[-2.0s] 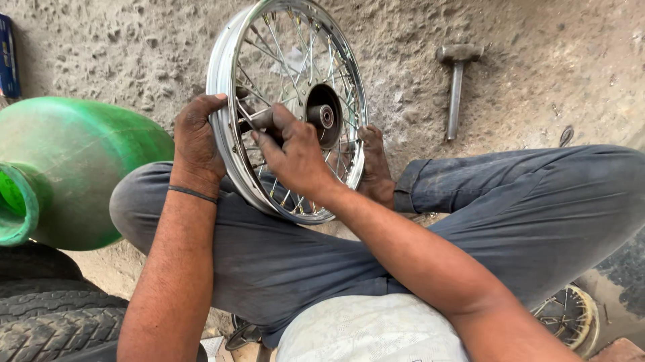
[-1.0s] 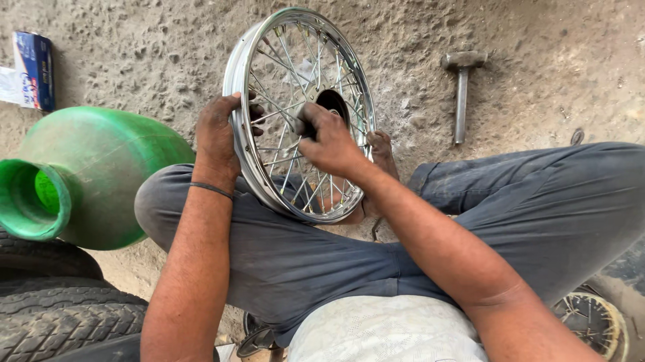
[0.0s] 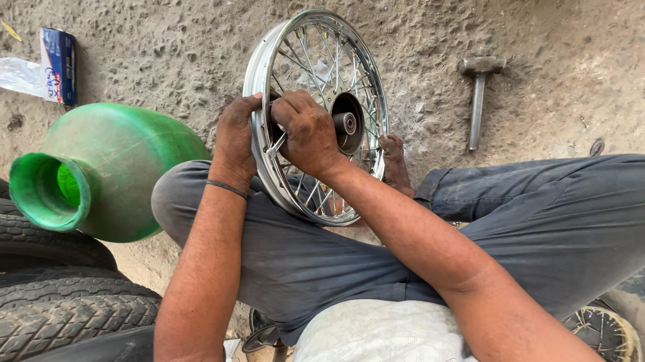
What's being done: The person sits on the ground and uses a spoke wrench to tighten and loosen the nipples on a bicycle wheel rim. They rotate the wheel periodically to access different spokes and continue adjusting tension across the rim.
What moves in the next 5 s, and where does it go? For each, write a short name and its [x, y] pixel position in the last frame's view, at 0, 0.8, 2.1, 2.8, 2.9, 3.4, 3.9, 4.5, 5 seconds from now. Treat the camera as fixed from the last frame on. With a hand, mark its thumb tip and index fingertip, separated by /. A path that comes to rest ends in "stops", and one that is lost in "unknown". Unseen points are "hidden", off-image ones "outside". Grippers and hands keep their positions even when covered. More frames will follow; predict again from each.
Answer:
small metal spoke wrench: [276, 143] [275, 141] [313, 123] [274, 146] [274, 144] [270, 147] [269, 151] [267, 150] [292, 120]
left hand: [252, 96]/[266, 99] [252, 96]/[264, 101] [252, 96]/[273, 96] [243, 93]/[266, 96] [243, 92]/[265, 96] [244, 92]/[264, 98] [244, 91]/[263, 97] [237, 120]/[267, 123] [246, 133]/[269, 127]
right hand: [282, 125]/[282, 119] [280, 121]/[278, 119] [309, 126]/[313, 122] [273, 152]/[276, 148] [272, 152]/[273, 140] [270, 158]/[265, 143] [268, 160]/[260, 144] [272, 157]/[266, 138] [309, 145]/[301, 133]

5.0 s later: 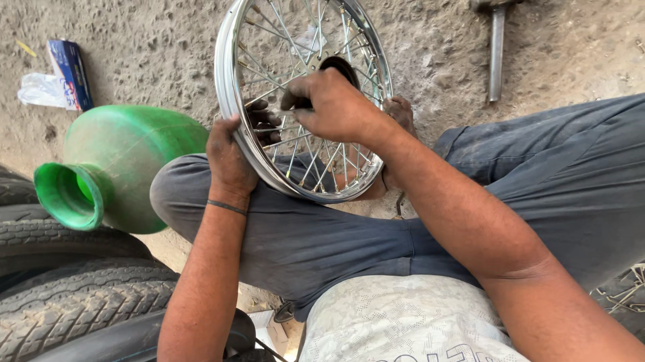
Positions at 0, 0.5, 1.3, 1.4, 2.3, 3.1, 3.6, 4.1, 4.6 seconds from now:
chrome spoked wheel: [305, 88] [315, 78] [331, 73] [334, 75] [333, 76] [334, 76] [330, 78] [333, 77] [324, 78]
small metal spoke wrench: [276, 96] [298, 54] [351, 28] [360, 36] [359, 36] [358, 32] [375, 76] hidden hidden
left hand: [233, 117]/[257, 106] [267, 103]/[267, 83] [306, 71]/[298, 39] [311, 70]/[302, 36] [313, 77]/[308, 46] [318, 80]/[308, 48] [311, 81]/[303, 47] [313, 84]/[304, 49] [301, 86]/[294, 51]
right hand: [300, 119]/[291, 108] [287, 71]/[291, 54] [334, 34]/[337, 38] [341, 33]/[343, 32] [342, 43]/[344, 40] [342, 34]/[341, 35] [358, 73]/[365, 79] [333, 34]/[332, 27] [330, 119]/[338, 118]

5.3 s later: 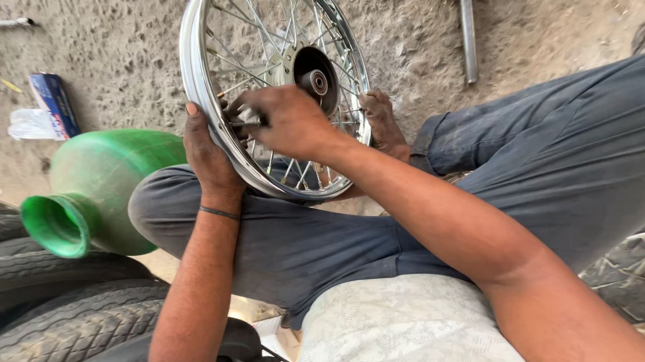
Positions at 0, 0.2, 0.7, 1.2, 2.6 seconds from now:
small metal spoke wrench: [248, 123] [233, 123] [251, 104] [269, 84] [290, 74]
left hand: [184, 111]/[225, 107] [186, 109]/[218, 114] [214, 123]/[233, 110] [222, 119]/[246, 118] [229, 111]/[253, 114]
right hand: [246, 130]/[240, 109] [232, 131]/[232, 126] [280, 102]/[280, 95] [255, 93]/[257, 94] [278, 82]/[284, 80]

